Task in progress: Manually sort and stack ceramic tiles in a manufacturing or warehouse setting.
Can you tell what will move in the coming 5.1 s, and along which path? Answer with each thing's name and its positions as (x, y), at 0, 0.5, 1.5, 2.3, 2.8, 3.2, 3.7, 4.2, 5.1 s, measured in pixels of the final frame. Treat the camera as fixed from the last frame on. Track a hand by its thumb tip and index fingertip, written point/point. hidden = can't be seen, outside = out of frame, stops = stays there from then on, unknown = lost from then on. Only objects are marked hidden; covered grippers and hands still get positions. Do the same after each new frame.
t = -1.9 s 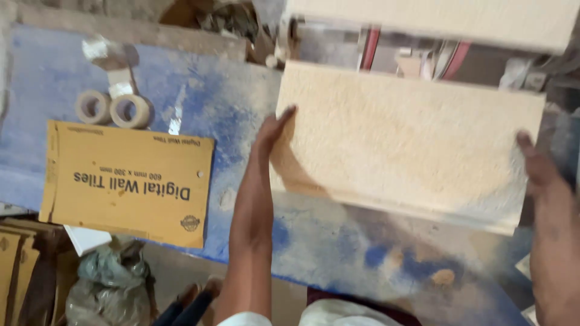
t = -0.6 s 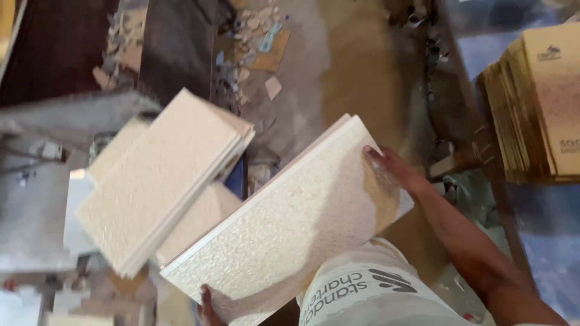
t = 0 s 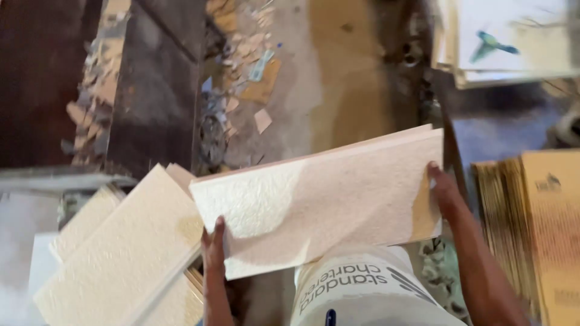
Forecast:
stack of beige textured tiles: (322, 204) (300, 186) (272, 13) outside outside outside outside outside hidden
left hand: (222, 223)/(214, 218) (231, 272)/(231, 276) (198, 74)/(191, 84) outside outside outside outside outside (395, 212)/(396, 220)
right hand: (432, 167)/(419, 174) (367, 108)/(363, 116) (365, 5)/(364, 32) outside outside outside outside outside/(388, 1) (299, 176)/(302, 176)

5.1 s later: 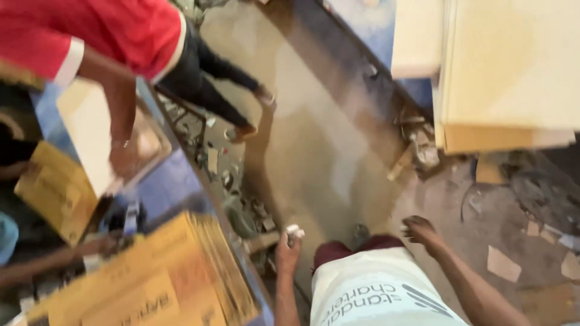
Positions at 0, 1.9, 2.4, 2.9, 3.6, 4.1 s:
left hand: (300, 234)/(296, 228) outside unknown
right hand: (406, 220)/(402, 222) outside outside outside/(402, 11) (535, 6)/(525, 33) unknown

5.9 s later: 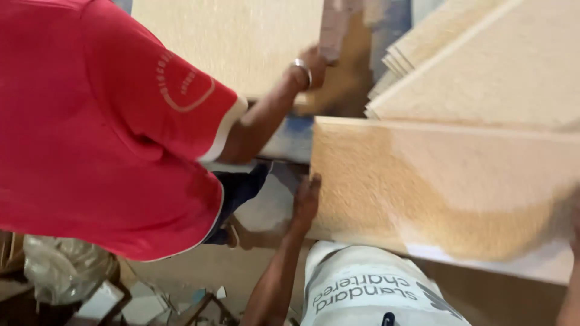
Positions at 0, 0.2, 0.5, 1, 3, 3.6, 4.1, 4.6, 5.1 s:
stack of beige textured tiles: (449, 195) (436, 186) (443, 162) (312, 71) (313, 151) (452, 217) outside outside outside
left hand: (319, 179)/(318, 174) (331, 169)/(330, 173) (330, 143)/(327, 149) (189, 72)/(198, 80) unknown

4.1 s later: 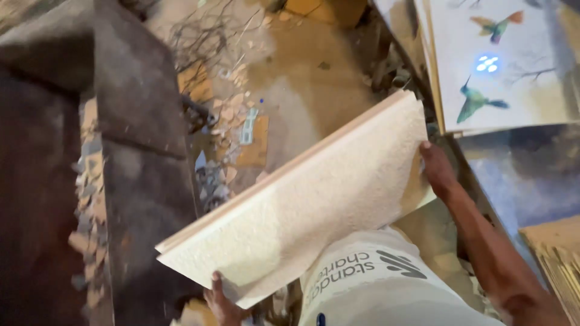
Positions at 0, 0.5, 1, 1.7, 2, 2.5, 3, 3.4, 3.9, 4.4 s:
stack of beige textured tiles: (304, 204) (299, 91) (286, 2) outside outside outside stops
left hand: (221, 285)/(220, 279) (198, 117)/(199, 131) (198, 24)/(202, 42) outside outside unknown
right hand: (425, 146)/(413, 153) (411, 54)/(403, 72) outside outside outside/(365, 11) outside (352, 155)/(356, 153) outside outside outside

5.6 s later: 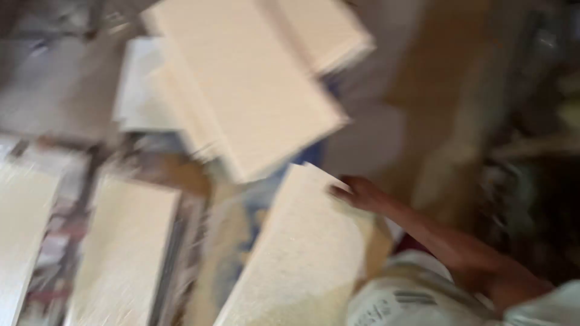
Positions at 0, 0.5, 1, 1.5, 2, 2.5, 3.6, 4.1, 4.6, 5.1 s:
stack of beige textured tiles: (304, 258) (388, 162) outside outside outside outside outside outside hidden hidden
right hand: (333, 196)/(335, 192) (476, 107)/(451, 122) (566, 52)/(533, 64) outside outside outside outside outside outside (457, 83)/(441, 100)

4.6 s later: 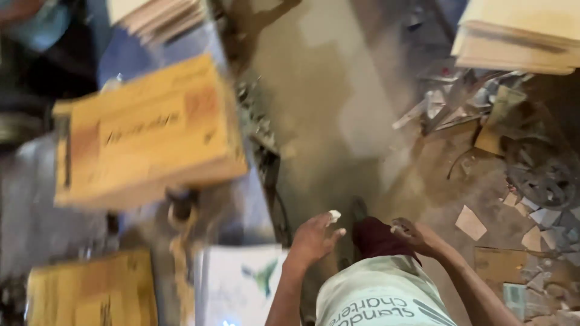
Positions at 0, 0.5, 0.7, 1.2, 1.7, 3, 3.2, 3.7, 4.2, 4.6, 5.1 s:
left hand: (342, 231)/(334, 217) (319, 62)/(316, 61) (307, 7)/(303, 6) outside outside outside outside outside outside outside outside
right hand: (393, 232)/(394, 223) (358, 53)/(360, 49) outside outside outside (346, 35)/(338, 43) (430, 43)/(419, 54) (550, 44)/(513, 65) (537, 45)/(538, 58) outside outside

